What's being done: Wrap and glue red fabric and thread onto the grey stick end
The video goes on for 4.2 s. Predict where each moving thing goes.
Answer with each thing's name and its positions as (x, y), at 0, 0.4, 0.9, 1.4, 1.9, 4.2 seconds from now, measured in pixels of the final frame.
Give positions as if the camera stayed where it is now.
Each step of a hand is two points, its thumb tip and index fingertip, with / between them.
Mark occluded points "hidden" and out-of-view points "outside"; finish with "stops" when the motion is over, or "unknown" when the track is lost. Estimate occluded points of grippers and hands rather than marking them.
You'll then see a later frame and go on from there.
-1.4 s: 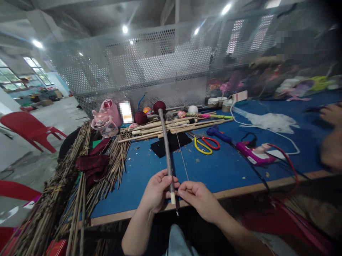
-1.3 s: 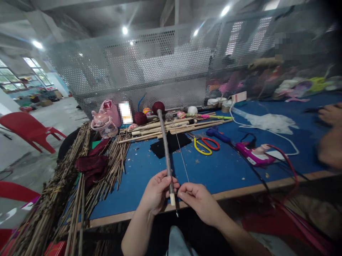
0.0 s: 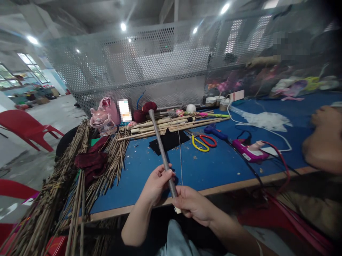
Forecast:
grey wrapped stick: (164, 156) (163, 156) (162, 157) (161, 151) (164, 150) (171, 135)
thin pale thread: (181, 164) (179, 163) (177, 163) (178, 155) (180, 153) (178, 174)
left hand: (172, 169)/(172, 165) (171, 170)/(171, 164) (171, 172)/(171, 165) (169, 184)/(167, 176) (179, 187)/(170, 174) unknown
right hand: (171, 200)/(173, 199) (173, 198)/(172, 200) (171, 197)/(170, 198) (166, 185)/(170, 189) (169, 184)/(168, 185) (100, 160)/(103, 156)

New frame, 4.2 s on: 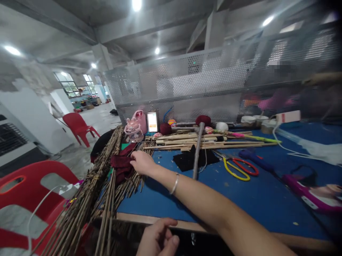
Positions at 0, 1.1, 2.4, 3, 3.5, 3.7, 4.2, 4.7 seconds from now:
large dark red cloth: (122, 165) (200, 190) (185, 164) (174, 138) (143, 143) (150, 173) (153, 173) (157, 180)
right hand: (131, 164)/(133, 162) (214, 176)/(210, 169) (182, 160)/(177, 154) (209, 114)/(204, 116) (174, 135)/(164, 137) (165, 190)/(160, 193) (172, 195)/(167, 197) (173, 196)/(166, 197)

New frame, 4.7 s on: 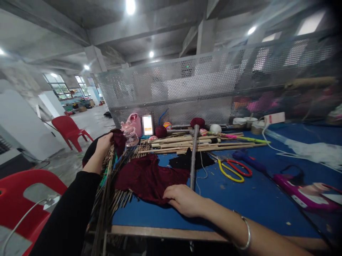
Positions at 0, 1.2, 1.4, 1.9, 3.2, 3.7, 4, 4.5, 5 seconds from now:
large dark red cloth: (148, 179) (148, 179) (148, 179) (148, 179) (148, 179) (147, 182) (151, 186) (145, 183) (145, 183)
dark red fabric strip: hidden (189, 158) (189, 169) (198, 179) (202, 185) (201, 189) (201, 189) (199, 189) (196, 188)
red and yellow handled scissors: (231, 168) (231, 168) (231, 168) (231, 168) outside (279, 248) (286, 254) (248, 197) (236, 186)
right hand: (170, 203)/(163, 204) (221, 183)/(210, 169) (220, 178)/(209, 160) (215, 179)/(215, 176) outside/(256, 232) (257, 241)/(244, 220) (262, 244)/(250, 223) (243, 196)/(242, 187) (235, 189)/(238, 189)

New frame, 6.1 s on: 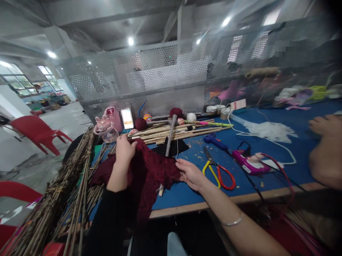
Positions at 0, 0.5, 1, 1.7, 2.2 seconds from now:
large dark red cloth: (134, 174) (129, 179) (100, 156) (95, 175) (95, 175)
dark red fabric strip: (166, 168) (170, 159) (162, 162) (168, 169) (171, 165)
left hand: (136, 143)/(131, 138) (133, 182)/(131, 184) (83, 150)/(85, 149) (183, 182)/(186, 187) (167, 157)/(177, 155)
right hand: (174, 164)/(175, 165) (189, 155)/(191, 157) (188, 177)/(186, 176) (189, 165)/(188, 167) (195, 157)/(195, 156)

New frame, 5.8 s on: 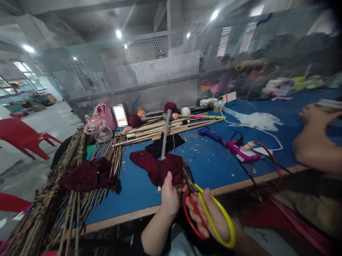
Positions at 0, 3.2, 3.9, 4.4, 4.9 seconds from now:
dark red fabric strip: (162, 167) (173, 169) stops
red and yellow handled scissors: (202, 205) (216, 219) (213, 218) (211, 215) (224, 203)
left hand: (170, 170)/(177, 166) (176, 172)/(182, 169) (178, 178)/(184, 177) (179, 180)/(187, 181) (154, 191)/(163, 190)
right hand: (200, 190)/(185, 207) (212, 202)/(199, 210) (209, 205)/(198, 211) (207, 205)/(196, 211) (212, 196)/(208, 189)

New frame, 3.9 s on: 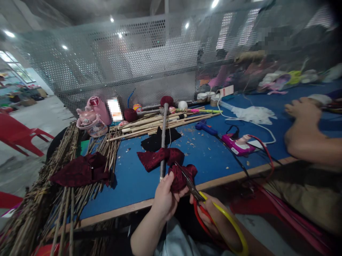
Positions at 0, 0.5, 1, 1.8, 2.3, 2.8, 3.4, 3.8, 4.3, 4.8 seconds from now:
dark red fabric strip: (170, 162) (170, 162) (170, 161) (167, 160) (79, 152) (93, 163) stops
small dark red fabric piece: hidden hidden (155, 192) (133, 180) (130, 179) (145, 173) (149, 172) hidden hidden hidden
red and yellow handled scissors: (207, 208) (205, 206) (218, 194) (214, 157) stops
thin pale thread: (170, 138) (170, 138) (170, 138) (170, 138) hidden hidden (170, 144) (167, 150) (181, 160) (174, 156)
left hand: (174, 171)/(180, 171) (174, 173)/(182, 174) (149, 185)/(158, 183) (132, 175)/(142, 179) (130, 174)/(140, 177) (143, 165)/(136, 159) (166, 141)/(166, 146) (164, 139)/(162, 134) stops
right hand: (203, 197)/(192, 202) (202, 197)/(191, 202) (207, 188)/(203, 181) (174, 157)/(175, 158) (73, 147)/(69, 135) unknown

